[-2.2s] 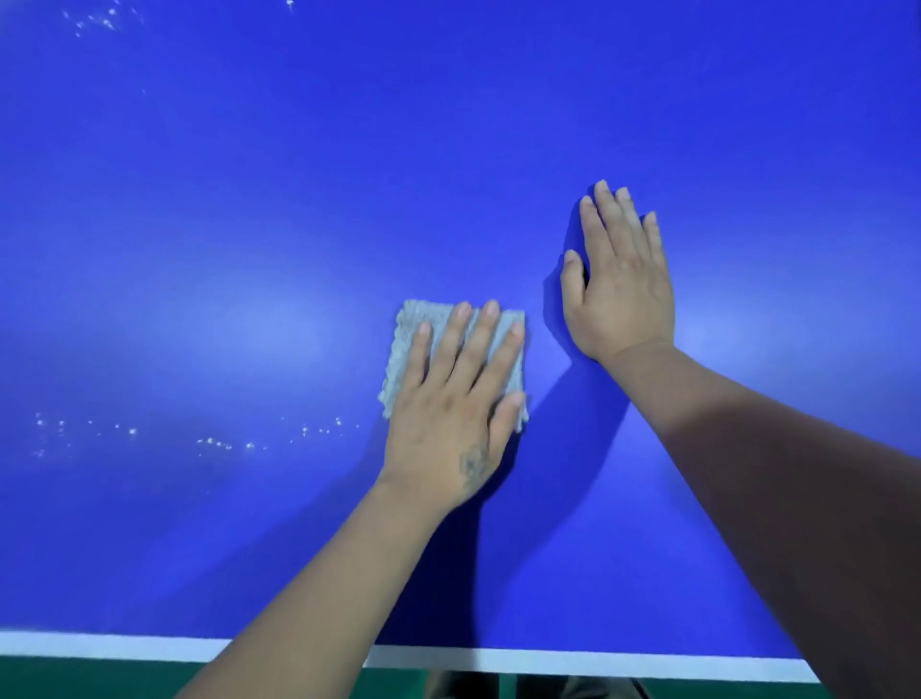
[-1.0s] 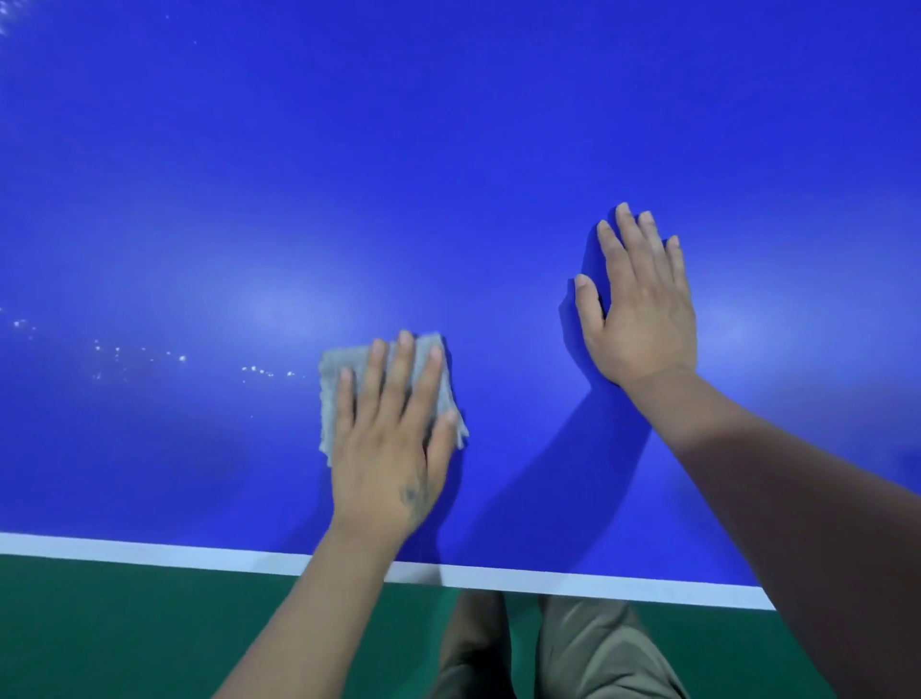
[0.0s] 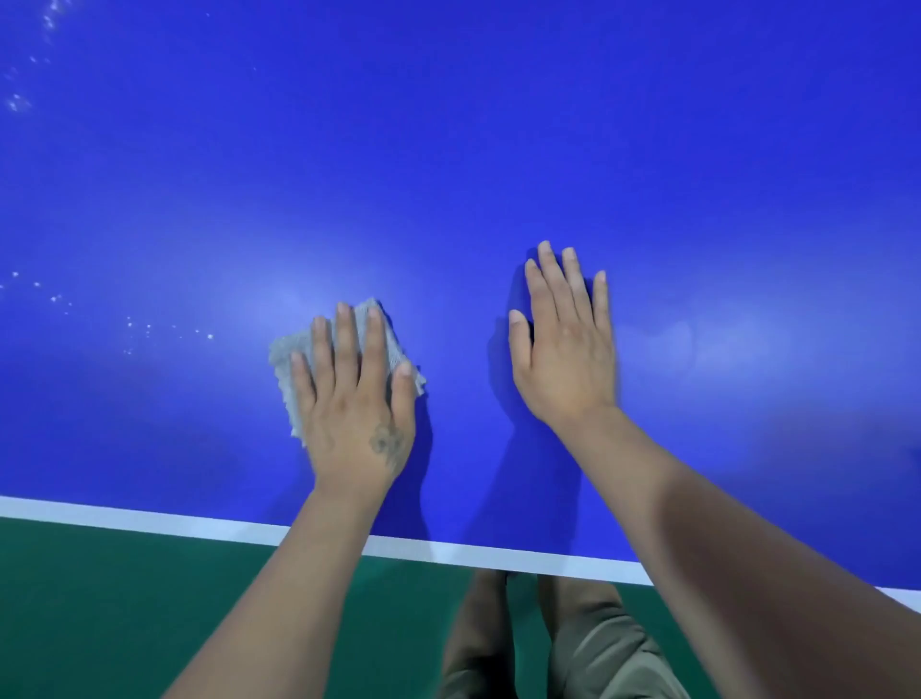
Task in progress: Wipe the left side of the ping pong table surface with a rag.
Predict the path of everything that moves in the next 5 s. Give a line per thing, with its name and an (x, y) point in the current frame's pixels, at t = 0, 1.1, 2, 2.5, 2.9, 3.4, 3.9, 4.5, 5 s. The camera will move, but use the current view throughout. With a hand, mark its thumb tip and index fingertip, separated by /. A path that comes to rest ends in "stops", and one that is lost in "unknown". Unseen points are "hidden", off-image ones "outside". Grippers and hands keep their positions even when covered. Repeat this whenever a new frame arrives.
light blue rag: (345, 370) (310, 324) (323, 270) (360, 367) (323, 215) (330, 317) (397, 168) (290, 127) (380, 134)
left hand: (396, 367)/(363, 315) (362, 316)/(323, 267) (376, 261)/(342, 217) (405, 377)/(396, 320) (366, 206)/(344, 164) (372, 314)/(350, 262) (444, 171)/(429, 121) (333, 127)/(319, 81) (421, 150)/(424, 96)
right hand: (525, 309)/(543, 260) (517, 309)/(540, 255) (506, 239)/(530, 185) (509, 232)/(530, 187) (509, 232)/(530, 187) (511, 233)/(533, 185) (515, 198)/(539, 151) (490, 116)/(513, 73) (494, 118)/(508, 75)

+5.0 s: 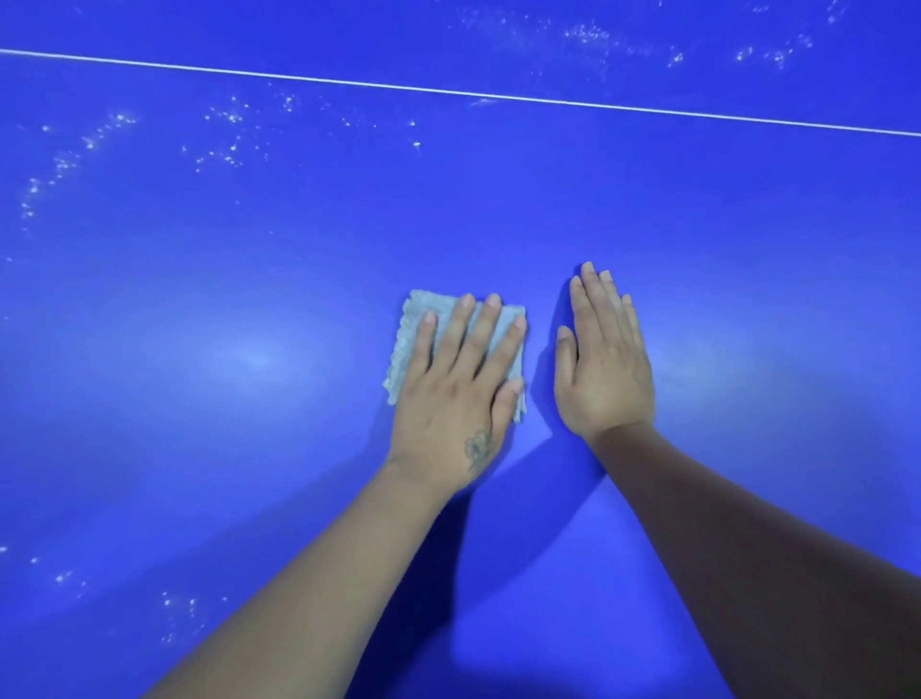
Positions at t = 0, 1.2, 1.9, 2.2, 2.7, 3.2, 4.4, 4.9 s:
light blue rag: (458, 355) (400, 311) (478, 235) (426, 269) (427, 147) (463, 228) (366, 176) (527, 131)
left hand: (507, 374)/(506, 314) (446, 322)/(435, 264) (527, 248)/(520, 192) (460, 281)/(461, 226) (475, 139)/(435, 91) (509, 246)/(495, 188) (407, 184)/(400, 138) (565, 150)/(569, 107)
right hand: (575, 327)/(584, 278) (556, 274)/(589, 232) (560, 250)/(598, 205) (560, 251)/(598, 205) (561, 251)/(598, 206) (580, 254)/(601, 205) (544, 256)/(608, 207) (599, 233)/(639, 202)

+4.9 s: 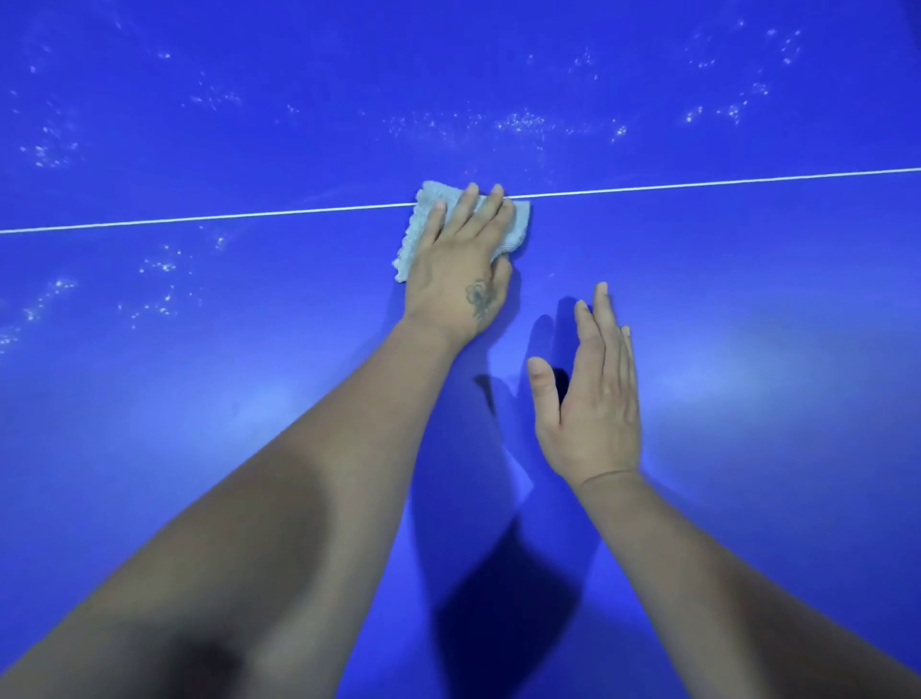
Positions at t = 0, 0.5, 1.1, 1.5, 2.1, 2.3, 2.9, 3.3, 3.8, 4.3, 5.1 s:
light blue rag: (460, 239) (540, 258) (299, 296) (313, 431) (261, 265) (224, 338) (275, 260) (174, 354) (239, 275) (136, 427) (136, 411)
left hand: (501, 256)/(504, 207) (583, 282)/(604, 239) (340, 296)/(334, 245) (359, 435)/(351, 375) (302, 263)/(289, 214) (265, 336)/(246, 284) (317, 260)/(308, 210) (219, 342)/(187, 297) (284, 280)/(278, 227) (191, 424)/(160, 365) (180, 406)/(160, 352)
right hand: (542, 351)/(588, 302) (556, 343)/(589, 303) (521, 355)/(566, 311) (468, 374)/(499, 324) (484, 379)/(500, 331) (485, 380)/(499, 333) (487, 379)/(498, 335) (485, 380)/(495, 337) (423, 396)/(457, 346) (352, 458)/(375, 391) (375, 454)/(375, 393)

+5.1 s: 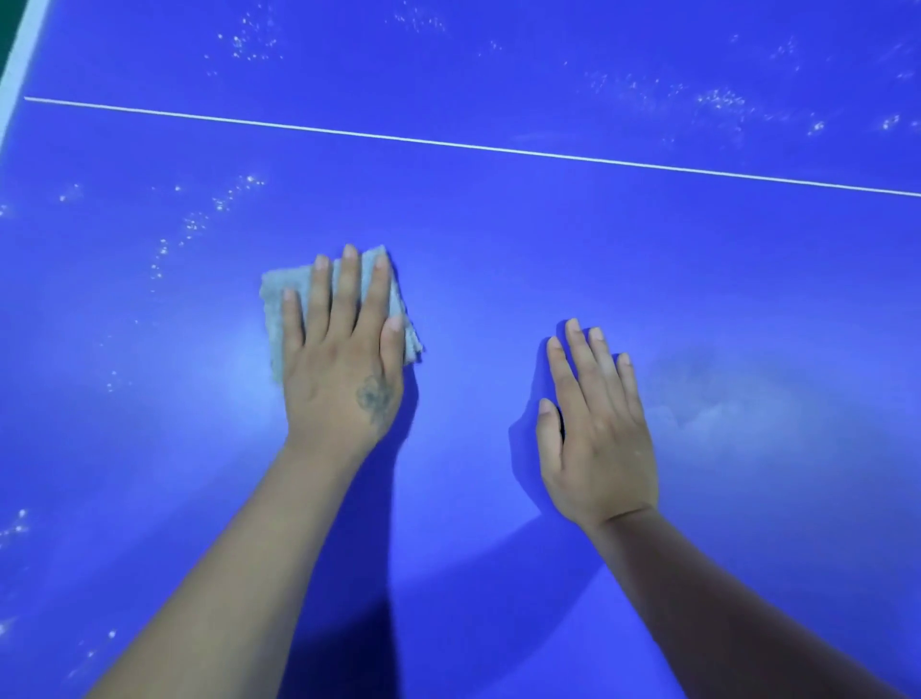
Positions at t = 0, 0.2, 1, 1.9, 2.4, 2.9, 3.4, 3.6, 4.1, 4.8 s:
light blue rag: (338, 316) (380, 412) (340, 437) (364, 376) (472, 550) (328, 549) (436, 479) (286, 467) (260, 673) (285, 542)
left hand: (382, 319)/(366, 262) (430, 414)/(412, 350) (390, 436)/(364, 374) (419, 381)/(396, 322) (532, 558)/(513, 486) (383, 547)/(350, 479) (491, 504)/(482, 431) (344, 467)/(317, 402) (314, 692)/(303, 596) (333, 566)/(334, 483)
right hand: (560, 399)/(566, 340) (559, 397)/(565, 338) (559, 407)/(564, 355) (553, 521)/(575, 448) (563, 523)/(574, 448) (566, 527)/(577, 450) (567, 522)/(576, 451) (568, 520)/(578, 457) (536, 683)/(565, 612) (546, 677)/(563, 610)

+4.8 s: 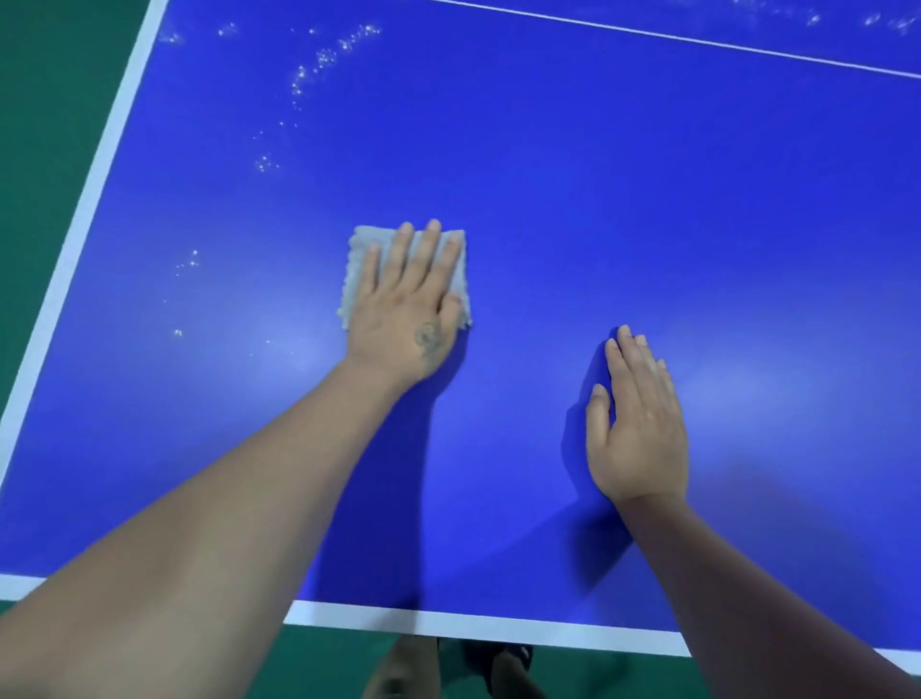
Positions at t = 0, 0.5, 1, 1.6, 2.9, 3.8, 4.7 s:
light blue rag: (406, 280) (477, 450) (382, 351) (517, 429) (307, 478) (177, 472) (142, 470)
left hand: (446, 293)/(443, 240) (527, 473)/(527, 406) (423, 355)/(408, 303) (564, 438)/(560, 380) (359, 496)/(359, 428) (230, 474)/(210, 413) (198, 470)/(177, 409)
right hand: (611, 387)/(623, 343) (615, 386)/(623, 343) (618, 388)/(623, 344) (618, 387)/(625, 342) (425, 375)/(434, 328) (399, 355)/(415, 311) (401, 354)/(416, 314)

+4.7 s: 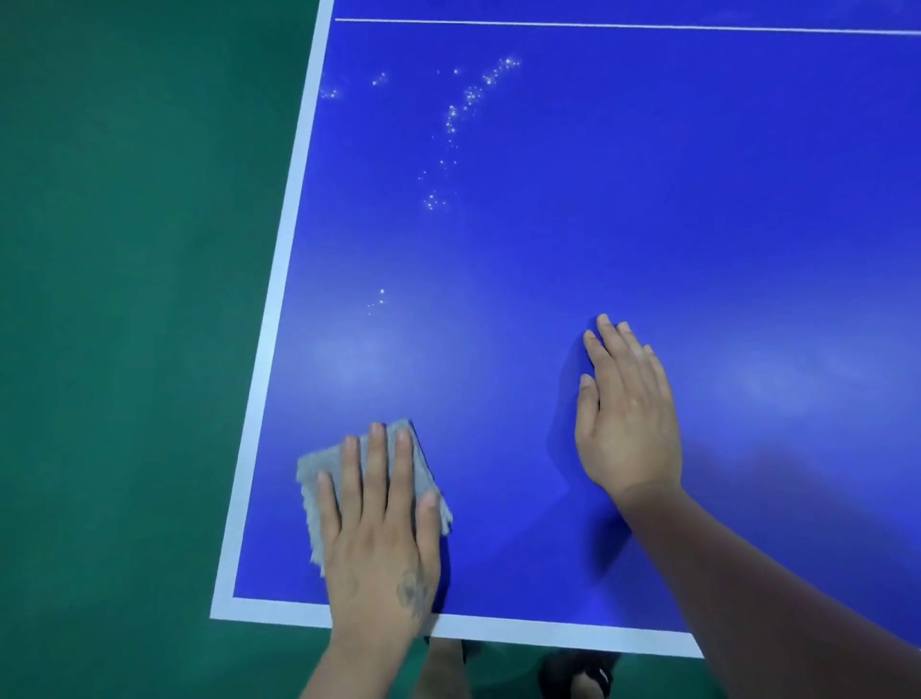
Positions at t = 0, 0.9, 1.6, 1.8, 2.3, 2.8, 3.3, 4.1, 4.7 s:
light blue rag: (373, 499) (329, 515) (385, 307) (341, 347) (438, 317) (369, 344) (462, 233) (441, 258) (367, 213)
left hand: (418, 497)/(392, 439) (378, 526)/(368, 461) (428, 321)/(418, 267) (384, 349)/(360, 296) (477, 331)/(485, 282) (412, 348)/(390, 295) (498, 248)/(511, 206) (481, 273)/(485, 222) (403, 213)/(384, 169)
right hand: (597, 376)/(600, 335) (500, 325)/(518, 289) (511, 322)/(517, 292) (511, 322)/(518, 292) (512, 317)/(519, 291) (514, 319)/(521, 293) (518, 324)/(534, 286) (544, 188)/(572, 149) (545, 188)/(571, 149)

